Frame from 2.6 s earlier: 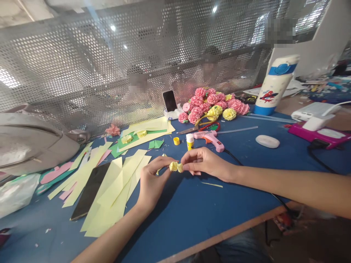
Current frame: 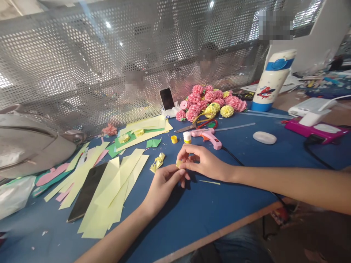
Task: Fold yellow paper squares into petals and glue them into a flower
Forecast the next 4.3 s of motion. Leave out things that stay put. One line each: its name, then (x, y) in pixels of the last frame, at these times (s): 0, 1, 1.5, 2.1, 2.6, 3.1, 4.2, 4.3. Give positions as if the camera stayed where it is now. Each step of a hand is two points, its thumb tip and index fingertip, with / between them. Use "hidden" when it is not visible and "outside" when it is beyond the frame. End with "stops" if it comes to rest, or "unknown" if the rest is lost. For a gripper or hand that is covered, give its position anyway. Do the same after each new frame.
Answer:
cluster of folded yellow paper petals: (179, 164) (178, 168) (179, 170) stops
left hand: (188, 169)/(188, 179) (179, 170)/(180, 180) (178, 172)/(181, 183) (179, 174)/(184, 183) (179, 174)/(184, 185) stops
right hand: (177, 164)/(180, 164) (184, 166)/(184, 167) (186, 168)/(183, 168) (189, 167)/(185, 169) (188, 170)/(186, 168) (189, 171)/(186, 170) stops

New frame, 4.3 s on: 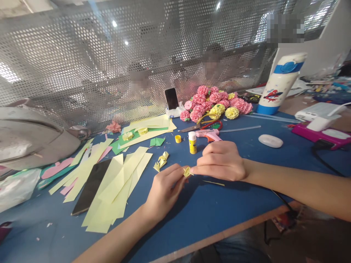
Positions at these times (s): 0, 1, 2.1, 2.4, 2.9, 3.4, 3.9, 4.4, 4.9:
left hand: (188, 173)/(189, 185) (189, 176)/(189, 182) (188, 173)/(187, 183) (193, 172)/(189, 182) (191, 169)/(190, 178) (193, 171)/(196, 183) (192, 170)/(189, 182) (191, 170)/(193, 186) (190, 171)/(189, 178)
right hand: (196, 169)/(193, 171) (198, 167)/(193, 170) (191, 172)/(189, 166) (184, 165)/(190, 167) (185, 165)/(188, 164) (186, 165)/(188, 163) (190, 170)/(191, 172) (184, 168)/(187, 169) (186, 162)/(188, 162)

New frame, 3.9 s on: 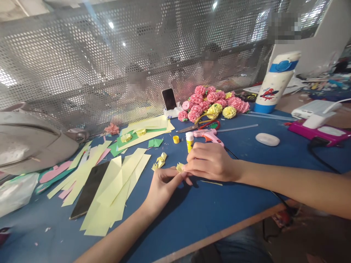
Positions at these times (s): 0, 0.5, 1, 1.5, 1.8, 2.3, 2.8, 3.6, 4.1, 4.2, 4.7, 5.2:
cluster of folded yellow paper petals: (180, 168) (181, 170) (181, 168) (182, 169) (182, 172) (181, 170) (184, 173) (188, 179) (179, 161) (177, 161) (180, 166) (182, 166)
yellow glue stick: (190, 142) (190, 142) (190, 142) (190, 142) (190, 142) (190, 142) (190, 142) (190, 142) (189, 143) (187, 142) (195, 157) (191, 158)
left hand: (189, 170)/(187, 183) (189, 171)/(191, 187) (188, 171)/(187, 178) (189, 172)/(188, 176) (190, 174)/(188, 177) (188, 173)/(187, 172) (194, 178)/(189, 187) (195, 179)/(193, 188) (183, 165)/(184, 169) (181, 165)/(182, 168) (184, 168)/(183, 169) (187, 171)/(185, 169)
right hand: (187, 171)/(188, 173) (181, 169)/(185, 170) (183, 163)/(186, 163) (181, 171)/(184, 167) (182, 171)/(184, 171) (185, 169)/(183, 171) (180, 176)/(192, 179) (182, 177)/(193, 187) (187, 148)/(185, 140) (186, 149)/(184, 143) (191, 161)/(192, 159) (185, 167)/(184, 160)

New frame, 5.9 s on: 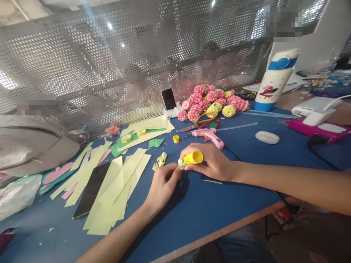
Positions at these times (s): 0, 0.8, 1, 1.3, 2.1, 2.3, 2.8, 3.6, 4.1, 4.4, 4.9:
cluster of folded yellow paper petals: (182, 167) (176, 158) (176, 160) (183, 167) (204, 198) (200, 192) (187, 172) (192, 172) (192, 173) (191, 174) (194, 177)
yellow glue stick: (190, 159) (197, 133) (192, 137) (190, 144) (190, 140) stops
single folded yellow paper petal: hidden hidden hidden hidden hidden (159, 165) (184, 162) (183, 164) (183, 165) (182, 164) (184, 167)
left hand: (186, 169)/(183, 166) (180, 162)/(181, 165) (180, 163)/(181, 164) (184, 169)/(186, 175) (194, 197)/(204, 199) (193, 190)/(201, 197) (187, 170)/(196, 182) (187, 175)/(196, 177) (186, 175)/(197, 176) (185, 175)/(195, 174) (187, 179)/(198, 177)
right hand: (184, 169)/(182, 161) (193, 131)/(196, 130) (191, 138)/(194, 133) (187, 149)/(187, 143) (157, 168)/(156, 165) (161, 163)/(165, 165) (191, 160)/(182, 161) (183, 162)/(186, 163) (187, 166)/(187, 166) (189, 166)/(188, 167) (183, 168)/(186, 166)

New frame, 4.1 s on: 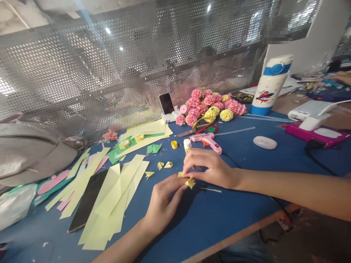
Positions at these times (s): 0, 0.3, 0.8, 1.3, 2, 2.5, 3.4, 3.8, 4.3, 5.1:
cluster of folded yellow paper petals: (190, 183) (189, 183) (192, 187) (193, 187) (189, 183) (191, 184) (191, 186) (194, 191) (192, 190) (179, 178)
single folded yellow paper petal: (180, 175) (180, 174) (182, 177) (183, 176) (181, 174) (182, 176) (184, 178) (188, 183) stops
left hand: (184, 185)/(195, 185) (183, 184)/(194, 183) (185, 189)/(196, 187) (186, 188)/(198, 187) (183, 186)/(194, 185) (184, 187)/(194, 185) (185, 189)/(194, 193) (187, 193)/(194, 200) (189, 192)/(195, 203) (179, 181)/(183, 197)
right hand: (185, 177)/(185, 176) (187, 177)/(185, 177) (181, 178)/(184, 175) (183, 176)/(191, 176) (183, 174)/(185, 172) (182, 175)/(187, 173) (186, 176)/(182, 173) (183, 180)/(195, 184) (185, 177)/(193, 184) (187, 190)/(186, 182)

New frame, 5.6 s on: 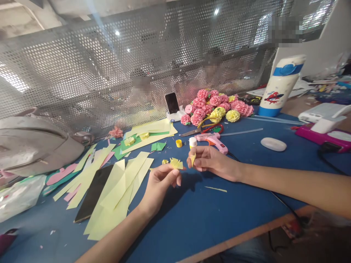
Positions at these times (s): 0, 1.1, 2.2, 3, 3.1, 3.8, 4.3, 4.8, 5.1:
cluster of folded yellow paper petals: (177, 164) (183, 171) (182, 169) (183, 169) (184, 169) (187, 172) stops
single folded yellow paper petal: (193, 159) (190, 170) (189, 169) (189, 169) (189, 169) hidden hidden hidden hidden
left hand: (178, 169)/(181, 172) (183, 172)/(182, 177) (181, 171)/(180, 173) (182, 171)/(181, 173) (183, 171)/(181, 175) (188, 175)/(183, 183) (186, 176)/(184, 186) (185, 178)/(188, 187) (190, 181)/(188, 188)
right hand: (193, 164)/(192, 163) (192, 172)/(191, 170) (191, 170)/(191, 168) (190, 170)/(191, 168) (190, 170)/(191, 168) (188, 177)/(195, 179) (185, 179)/(194, 179) (186, 177)/(194, 177) (186, 175)/(191, 167)

